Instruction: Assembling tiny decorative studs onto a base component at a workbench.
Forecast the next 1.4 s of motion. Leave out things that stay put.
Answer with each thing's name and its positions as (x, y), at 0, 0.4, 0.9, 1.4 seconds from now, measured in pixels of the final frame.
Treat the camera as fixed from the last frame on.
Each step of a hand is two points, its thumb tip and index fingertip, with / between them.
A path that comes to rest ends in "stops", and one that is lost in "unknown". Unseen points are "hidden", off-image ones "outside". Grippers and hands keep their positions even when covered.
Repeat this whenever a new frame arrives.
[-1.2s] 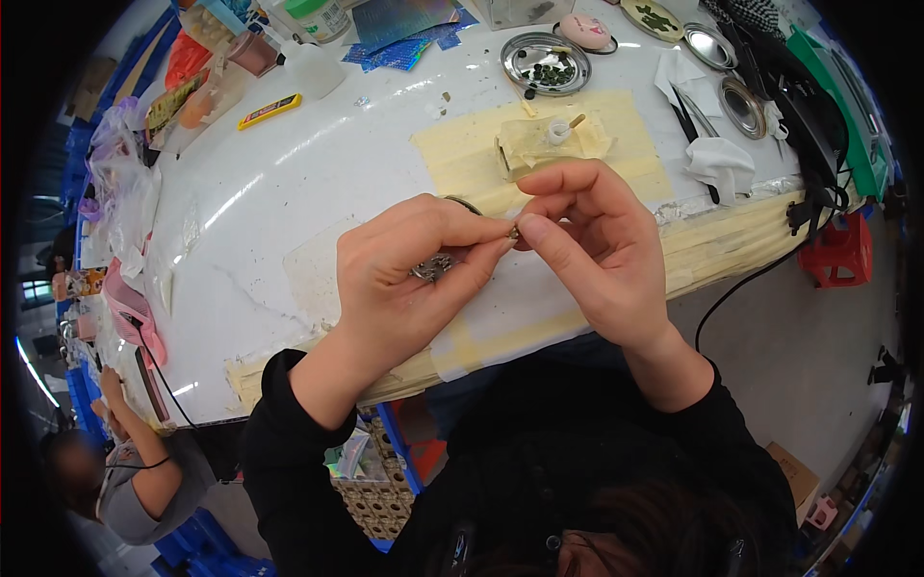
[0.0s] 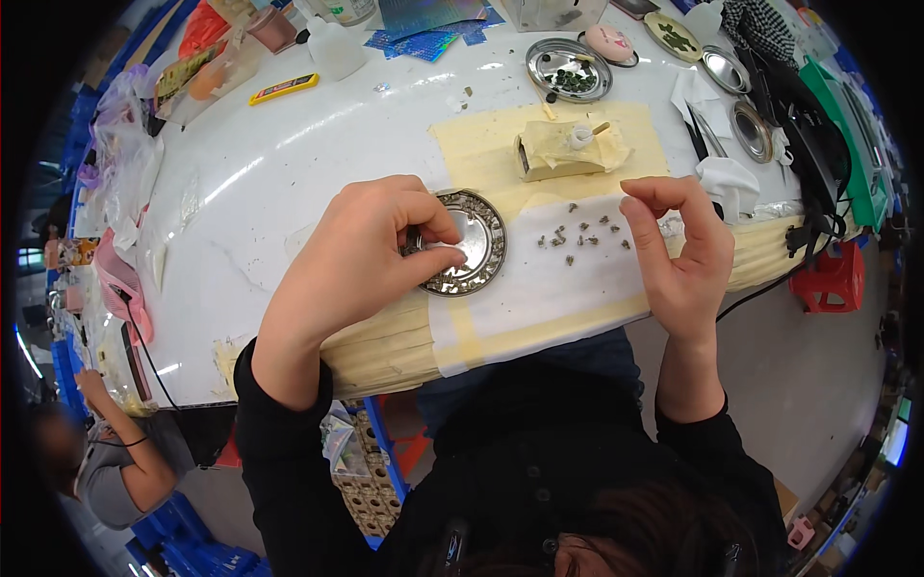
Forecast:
tiny metal stud: hidden (466, 251) (497, 222) (503, 223)
left hand: (450, 258)/(447, 239) (454, 251)/(449, 239) (469, 233)/(474, 218) (481, 232)/(491, 199)
right hand: (629, 204)/(631, 190) (608, 221)/(613, 209) (522, 242)/(524, 228) (517, 232)/(522, 221)

